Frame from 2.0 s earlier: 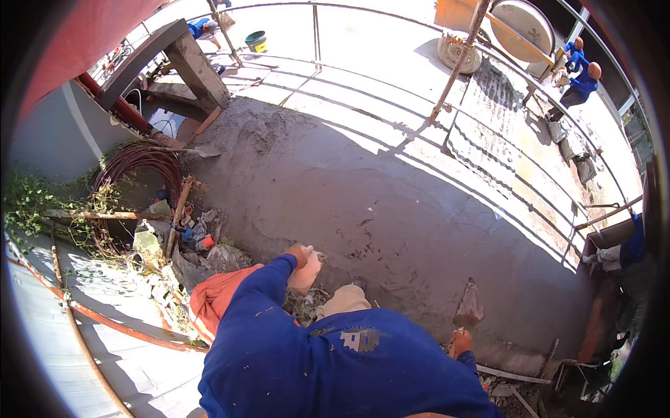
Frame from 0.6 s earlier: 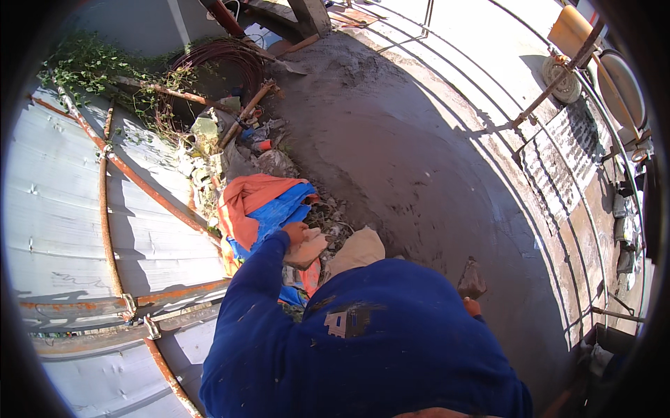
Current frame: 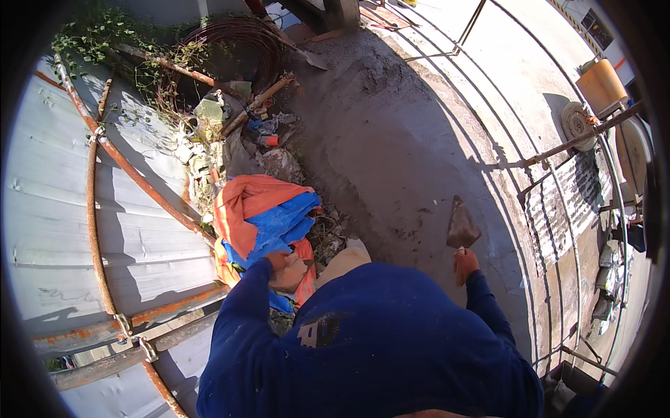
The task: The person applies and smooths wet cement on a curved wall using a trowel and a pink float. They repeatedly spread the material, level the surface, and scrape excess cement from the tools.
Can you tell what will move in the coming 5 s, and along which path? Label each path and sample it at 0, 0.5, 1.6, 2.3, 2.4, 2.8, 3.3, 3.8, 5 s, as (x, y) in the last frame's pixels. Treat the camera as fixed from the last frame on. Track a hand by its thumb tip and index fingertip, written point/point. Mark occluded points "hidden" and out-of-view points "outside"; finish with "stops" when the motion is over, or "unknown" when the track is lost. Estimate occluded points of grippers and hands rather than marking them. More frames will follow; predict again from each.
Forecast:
pointed metal trowel: (462, 230) (420, 196) (404, 172) (411, 158) (411, 163) (392, 150) (328, 138) (343, 156) (271, 150)
pink rectangular float: (289, 273) (273, 260) (269, 265) (274, 226) (273, 221) (294, 200) (350, 169) (352, 196) (358, 170)
left hand: (282, 263)/(287, 254) (267, 260)/(268, 246) (265, 256)/(264, 252) (268, 220)/(268, 214) (269, 215)/(270, 210) (292, 191)/(292, 192) (336, 158)/(346, 164) (350, 187)/(351, 183) (281, 162)/(279, 166)
right hand: (453, 252)/(453, 256) (428, 220)/(429, 222) (408, 190)/(411, 193) (413, 175)/(416, 179) (413, 181)/(416, 185) (392, 168)/(394, 172) (340, 161)/(339, 159) (352, 186)/(350, 189) (362, 171)/(362, 172)

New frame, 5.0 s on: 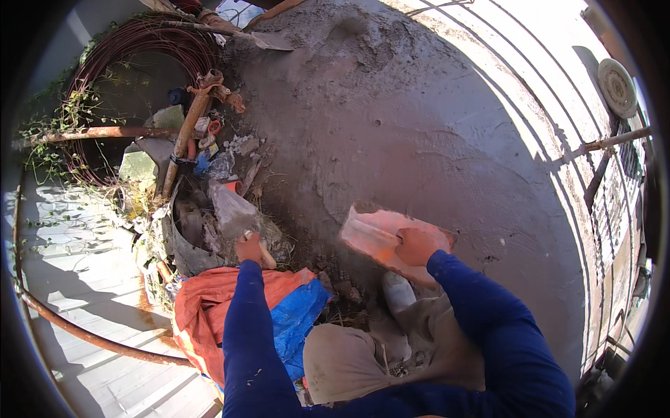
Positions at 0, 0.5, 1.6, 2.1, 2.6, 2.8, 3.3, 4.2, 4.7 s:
pointed metal trowel: (236, 214) (219, 205) (229, 198) (232, 194) stops
pink rectangular float: (396, 242) (428, 235) (414, 228) (390, 224) (385, 236) (387, 234) (386, 226) (378, 207) (376, 184)
left hand: (256, 233)/(255, 237) (241, 223)/(236, 227) (255, 221)/(244, 222) (260, 220)/(249, 219) stops
right hand: (404, 247)/(403, 243) (438, 240)/(438, 238) (425, 228)/(429, 229) (395, 228)/(399, 228) (385, 236)/(393, 234) (385, 235)/(394, 232) (386, 225)/(394, 222) (379, 210)/(386, 207) (376, 187)/(384, 185)

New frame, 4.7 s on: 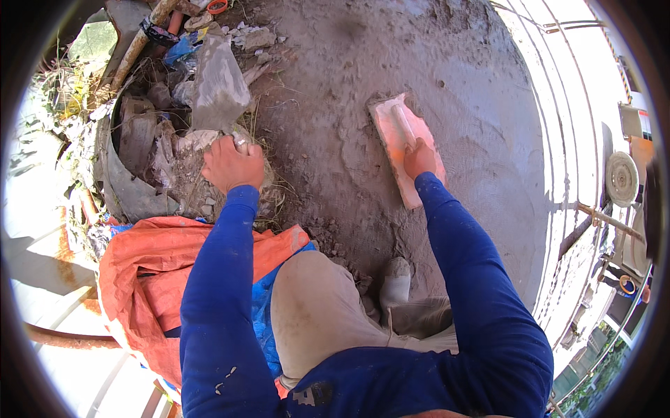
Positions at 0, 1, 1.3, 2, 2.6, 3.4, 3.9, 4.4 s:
pink rectangular float: (407, 149) (356, 189) (363, 144) (375, 133) (364, 138) (400, 103) (394, 98) (394, 96)
right hand: (407, 154)/(416, 155) (355, 190)/(364, 188) (362, 142)/(371, 140) (375, 127)/(383, 122) (364, 130)/(371, 128) (397, 97)/(404, 98) (393, 87)/(400, 88) (401, 84)/(409, 87)

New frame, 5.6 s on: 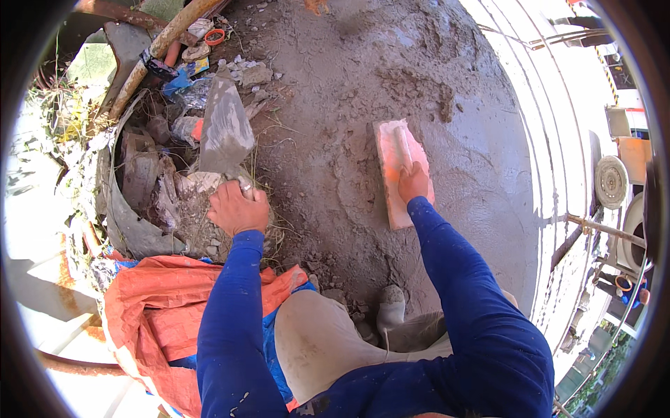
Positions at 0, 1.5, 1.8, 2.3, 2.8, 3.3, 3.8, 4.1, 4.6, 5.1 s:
pointed metal trowel: (226, 136) (252, 141) (396, 178) (424, 225) (410, 212) (335, 209) (333, 191) (332, 201) (330, 174) (362, 155)
pink rectangular float: (402, 172) (331, 261) stops
left hand: (255, 192)/(238, 185) (267, 195)/(251, 181) (369, 228)/(361, 212) (253, 180)/(242, 159) (226, 184)/(209, 172) (238, 187)/(222, 176) stops
right hand: (404, 172)/(411, 173) (369, 249)/(365, 245) (375, 236)/(358, 235) (402, 244)/(401, 245) (395, 245)/(398, 245) (345, 244)/(349, 247) (330, 223)/(338, 223) (331, 228)/(337, 229) (328, 202)/(335, 207) (365, 178)/(374, 180)

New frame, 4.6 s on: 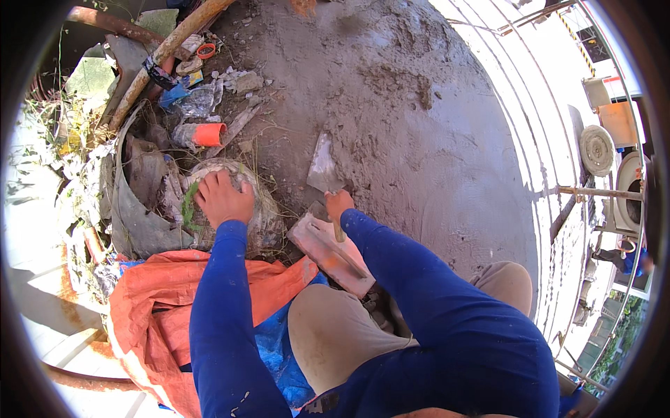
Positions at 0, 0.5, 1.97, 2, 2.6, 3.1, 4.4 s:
pointed metal trowel: (325, 171) (352, 150) (380, 209) (386, 205) (384, 194) (377, 193) (377, 194)
right hand: (326, 198)/(333, 203) (358, 171)/(367, 173) (402, 228)/(409, 226) (408, 222)/(415, 221) (405, 216)/(411, 214) (401, 214)/(407, 214) (395, 220)/(402, 220)

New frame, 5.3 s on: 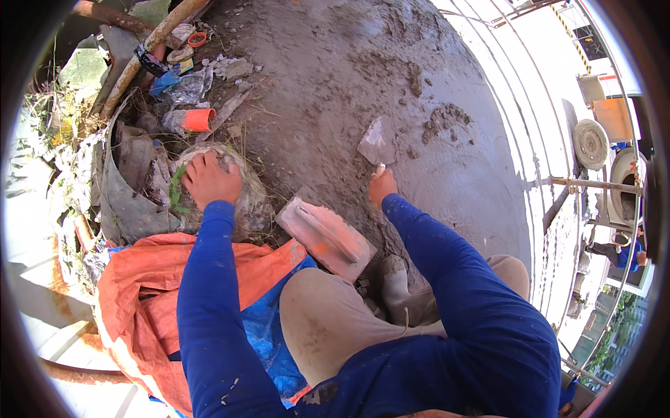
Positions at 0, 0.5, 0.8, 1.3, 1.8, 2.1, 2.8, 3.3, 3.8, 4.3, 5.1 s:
pointed metal trowel: (378, 146) (393, 202) (394, 178) (388, 154) (387, 183) (385, 142) (363, 147) (363, 107) (415, 56) (428, 134) (376, 154)
right hand: (373, 175)/(382, 177) (380, 227)/(384, 227) (379, 207)/(382, 209) (375, 183)/(378, 186) (370, 209)/(375, 211) (370, 169)/(372, 173) (350, 166)/(353, 167) (349, 119)/(348, 122) (416, 90)/(423, 83) (418, 177)/(422, 175) (394, 180)/(401, 187)

